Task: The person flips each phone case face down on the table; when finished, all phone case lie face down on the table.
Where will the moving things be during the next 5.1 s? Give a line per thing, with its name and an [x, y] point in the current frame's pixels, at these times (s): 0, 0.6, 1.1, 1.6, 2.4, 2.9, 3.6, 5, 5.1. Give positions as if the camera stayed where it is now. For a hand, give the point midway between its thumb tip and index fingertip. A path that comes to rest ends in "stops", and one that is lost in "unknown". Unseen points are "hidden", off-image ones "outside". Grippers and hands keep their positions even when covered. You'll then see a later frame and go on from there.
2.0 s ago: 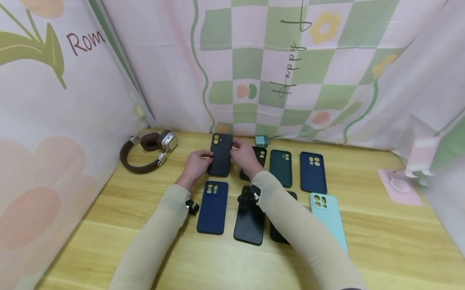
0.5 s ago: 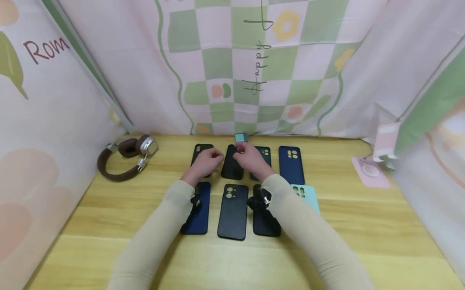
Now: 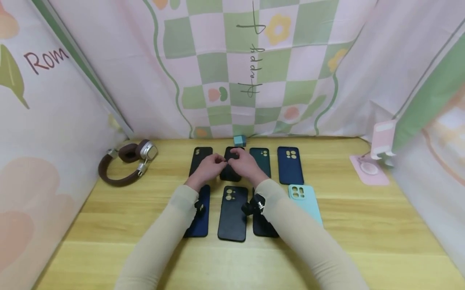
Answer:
left hand: [236, 161] [231, 162] [235, 158] [240, 160] [246, 161] [234, 160] [230, 159] [241, 160] [246, 161]
right hand: [240, 154] [245, 151] [245, 145] [240, 142] [245, 141] [245, 140] [247, 147] [249, 152] [252, 152]

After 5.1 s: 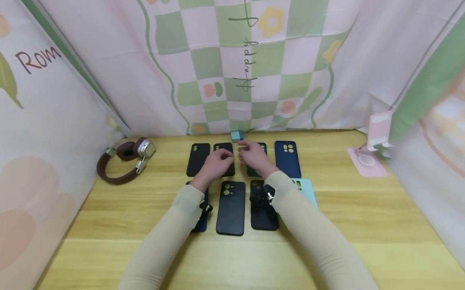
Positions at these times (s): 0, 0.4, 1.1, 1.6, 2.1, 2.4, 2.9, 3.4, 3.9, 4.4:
left hand: [243, 156] [259, 160] [263, 161] [263, 160] [266, 160] [268, 162] [268, 160] [257, 155] stops
right hand: [249, 147] [267, 144] [271, 144] [271, 140] [268, 133] [268, 133] [270, 136] [270, 134] [272, 137] [271, 144]

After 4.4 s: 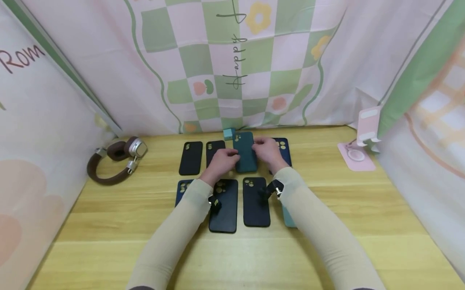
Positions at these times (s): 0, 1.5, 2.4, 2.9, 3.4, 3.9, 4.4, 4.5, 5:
navy blue phone case: [283, 154] [283, 154] [285, 153] [283, 149] [283, 147] [281, 146] [275, 147] stops
left hand: [249, 152] [275, 153] [288, 156] [287, 154] [292, 158] [293, 159] [284, 155] [280, 153] [278, 152]
right hand: [263, 141] [294, 141] [301, 143] [296, 138] [292, 130] [292, 129] [294, 131] stops

